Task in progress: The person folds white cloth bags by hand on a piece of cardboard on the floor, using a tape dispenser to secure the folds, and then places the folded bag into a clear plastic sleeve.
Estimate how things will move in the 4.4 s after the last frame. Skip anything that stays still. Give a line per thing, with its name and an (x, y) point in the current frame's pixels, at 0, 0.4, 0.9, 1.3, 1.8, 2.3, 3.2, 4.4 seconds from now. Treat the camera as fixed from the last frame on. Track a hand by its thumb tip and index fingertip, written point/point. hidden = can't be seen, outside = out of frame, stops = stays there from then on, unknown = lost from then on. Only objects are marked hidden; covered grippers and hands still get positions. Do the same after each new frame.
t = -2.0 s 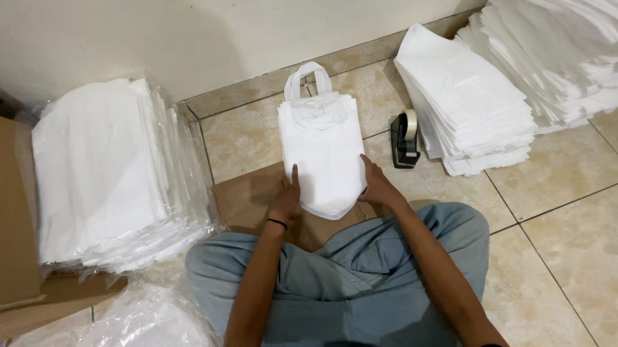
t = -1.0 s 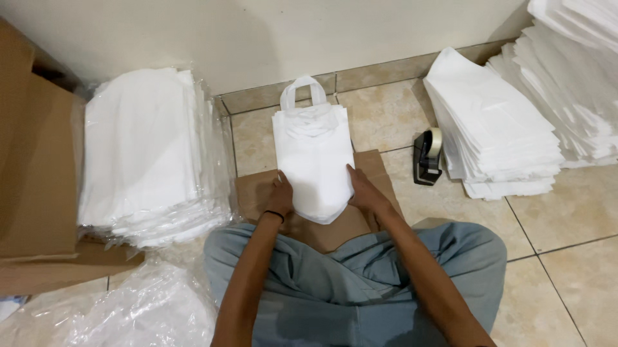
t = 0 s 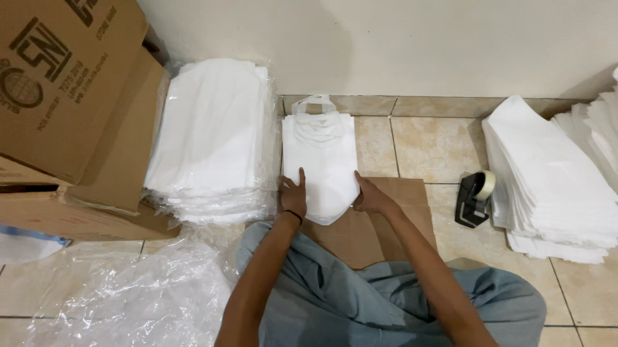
white cloth bag: (550, 162) (550, 162) (550, 162) (544, 172) (527, 186) (398, 184) (400, 182) (394, 165)
left hand: (297, 205)/(300, 169) (371, 198)/(375, 182) (517, 196)/(522, 188) (534, 207)/(534, 189) (521, 166)/(530, 154) (356, 149)/(362, 157) (388, 209)/(382, 190) (453, 201)/(457, 200)
right hand: (351, 210)/(352, 169) (401, 209)/(406, 190) (544, 202)/(549, 185) (555, 219)/(559, 194) (524, 194)/(534, 164) (448, 132)/(455, 146) (410, 216)/(431, 200) (497, 209)/(498, 201)

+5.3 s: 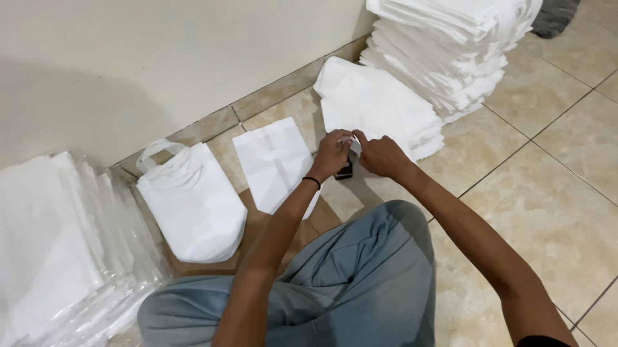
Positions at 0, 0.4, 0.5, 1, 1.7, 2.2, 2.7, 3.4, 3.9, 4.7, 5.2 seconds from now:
white cloth bag: (372, 111) (319, 185) (301, 202) (307, 218) (305, 214) (304, 209) (286, 173) (279, 167) (284, 173) stops
left hand: (349, 139)/(353, 135) (266, 137)/(277, 133) (205, 157)/(244, 151) (255, 186)/(255, 179) (259, 176)/(259, 172) (254, 170)/(256, 167) (234, 140)/(228, 137) (263, 212)/(261, 176) (270, 220)/(264, 194) (377, 145)/(372, 126) (368, 141)/(368, 144)
right hand: (362, 156)/(358, 137) (276, 129)/(277, 127) (275, 131)/(280, 125) (289, 162)/(295, 163) (277, 137)/(296, 135) (282, 136)/(288, 138) (283, 131)/(284, 137) (321, 187)/(309, 160) (325, 198)/(315, 172) (396, 131)/(393, 119) (386, 153)/(382, 131)

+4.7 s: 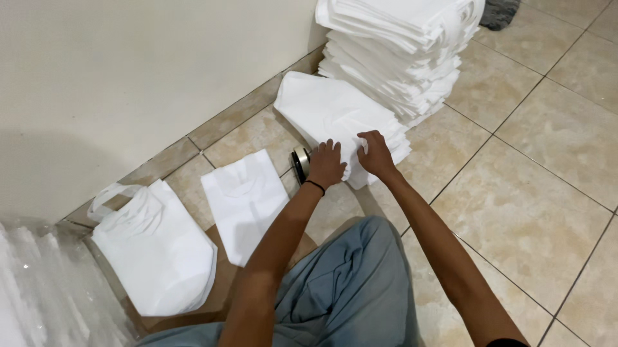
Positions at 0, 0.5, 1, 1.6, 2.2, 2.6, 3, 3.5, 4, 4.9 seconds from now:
white cloth bag: (340, 118) (339, 124) (301, 212) (305, 225) (276, 235) (285, 256) (281, 249) (285, 242) (271, 217) (254, 207)
left hand: (345, 164)/(337, 145) (334, 164)/(335, 165) (223, 173)/(249, 174) (249, 238)/(240, 237) (215, 209)/(209, 210) (233, 226)/(223, 217) (227, 230)/(233, 218) (228, 217)/(231, 206) (213, 191)/(213, 179) (234, 254)/(237, 213)
right hand: (362, 149)/(358, 135) (355, 172)/(348, 150) (245, 176)/(263, 142) (260, 198)/(259, 190) (260, 197)/(289, 185) (267, 226)/(292, 200) (264, 179)/(278, 167) (250, 166)/(255, 169) (254, 174)/(260, 176) (302, 231)/(281, 196)

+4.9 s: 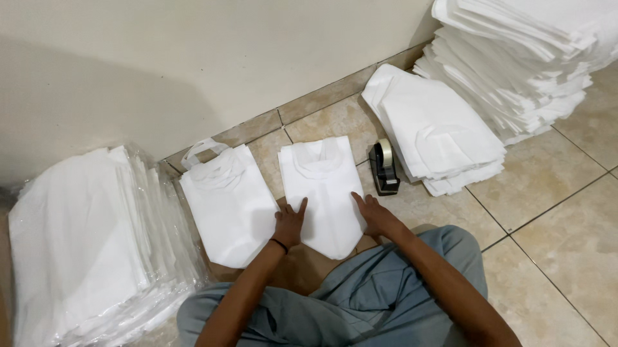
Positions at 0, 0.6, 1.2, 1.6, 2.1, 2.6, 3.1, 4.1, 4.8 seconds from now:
white cloth bag: (439, 127) (439, 127) (441, 128) (421, 174) (336, 236) (336, 248) (333, 242) (325, 202) (325, 200)
left hand: (293, 238)/(304, 199) (332, 210)/(335, 185) (403, 174)/(405, 169) (362, 149)/(360, 143) (301, 188)/(293, 185) (302, 217)/(287, 209) (306, 209)/(291, 203) (285, 169)/(276, 164) (287, 172)/(284, 156)
right hand: (368, 233)/(353, 193) (395, 214)/(387, 195) (464, 179)/(456, 168) (410, 173)/(409, 145) (313, 166)/(317, 174) (337, 155)/(351, 155) (318, 144)/(328, 154) (326, 155)/(333, 158) (327, 162)/(333, 162)

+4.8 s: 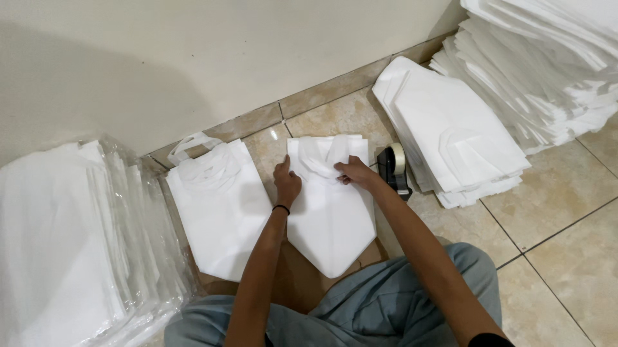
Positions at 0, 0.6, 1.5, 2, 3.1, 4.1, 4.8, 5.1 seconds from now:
white cloth bag: (330, 207) (329, 202) (322, 178) (322, 178) (322, 178) (322, 178) hidden hidden
white cloth bag: (459, 130) (459, 130) (459, 130) (453, 130) (319, 263) (328, 241) (326, 207) (324, 201)
left hand: (289, 174)/(286, 156) (287, 235)/(296, 187) (387, 195)/(385, 172) (421, 183)/(428, 177) (290, 229)/(287, 224) (298, 211)/(289, 202) (293, 184)/(278, 170) (294, 242)/(297, 193)
right hand: (335, 166)/(341, 165) (374, 250)/(365, 197) (450, 181)/(451, 166) (463, 191)/(471, 164) (333, 166)/(356, 169) (336, 135)/(336, 143) (339, 170)/(355, 165) (364, 250)/(358, 194)

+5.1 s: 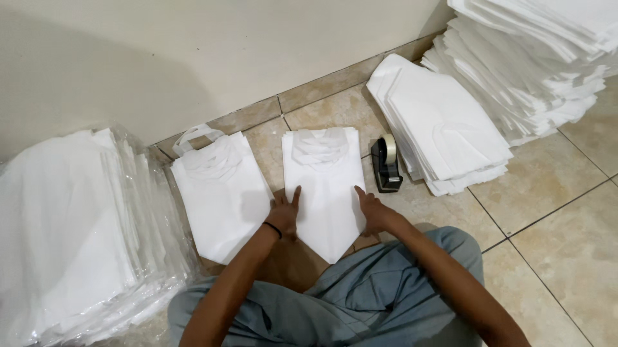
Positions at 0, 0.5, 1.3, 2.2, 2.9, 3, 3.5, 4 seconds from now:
white cloth bag: (324, 195) (329, 191) (320, 168) (320, 168) (320, 168) (320, 168) hidden hidden
white cloth bag: (448, 121) (448, 121) (448, 123) (343, 252) (335, 256) (333, 252) (331, 215) (326, 197)
left hand: (295, 235)/(298, 186) (300, 223)/(306, 190) (435, 182)/(437, 177) (261, 169)/(304, 173) (300, 190)/(288, 182) (300, 187)/(288, 178) (297, 158)/(290, 152) (291, 139)/(277, 134)
right hand: (364, 242)/(358, 187) (374, 237)/(363, 194) (455, 190)/(455, 172) (318, 165)/(344, 169) (334, 141)/(350, 149) (327, 137)/(340, 147) (339, 122)/(333, 129) (338, 148)/(336, 153)

